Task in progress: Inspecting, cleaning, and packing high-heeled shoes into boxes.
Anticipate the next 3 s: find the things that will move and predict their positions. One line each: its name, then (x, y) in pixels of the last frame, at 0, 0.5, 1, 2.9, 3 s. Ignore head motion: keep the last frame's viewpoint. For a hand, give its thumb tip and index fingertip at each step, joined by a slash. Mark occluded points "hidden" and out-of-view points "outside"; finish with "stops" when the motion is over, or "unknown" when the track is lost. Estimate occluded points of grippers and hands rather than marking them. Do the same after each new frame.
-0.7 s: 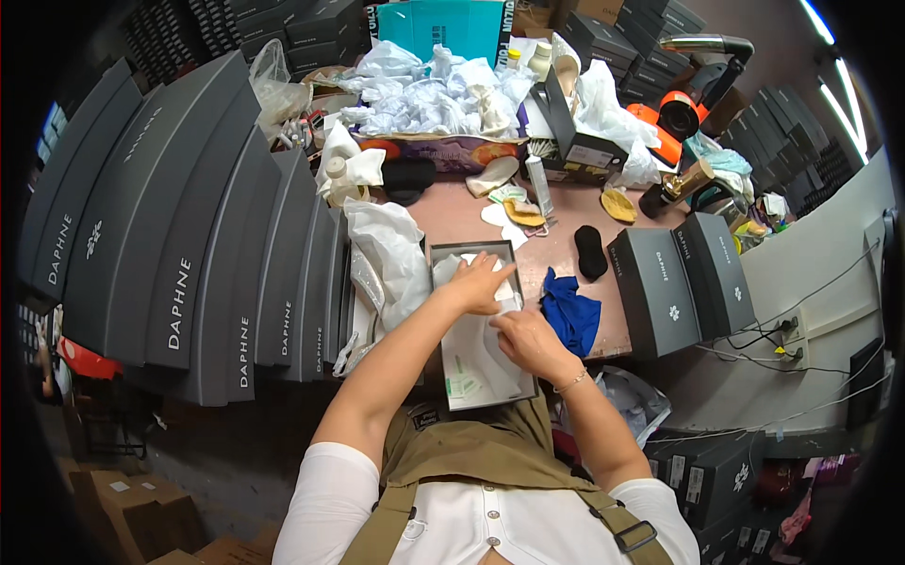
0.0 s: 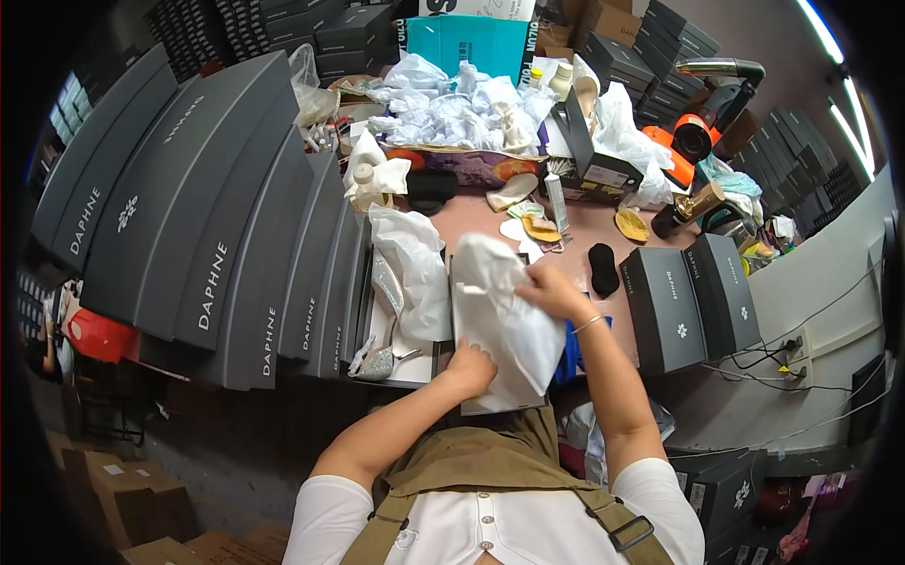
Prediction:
white shoe dust bag: (505, 318) (473, 298) (484, 406) (541, 296) (541, 296)
silver glitter high-heeled shoe: hidden hidden (555, 350) (437, 414) (439, 414)
left hand: (482, 384)/(486, 368) (460, 348)/(481, 337) (436, 406)/(441, 367) (432, 364)/(463, 366) (434, 365)/(465, 368)
right hand: (522, 289)/(527, 287) (499, 369)/(500, 357) (567, 353)/(550, 318) (470, 344)/(471, 319) (465, 349)/(464, 326)

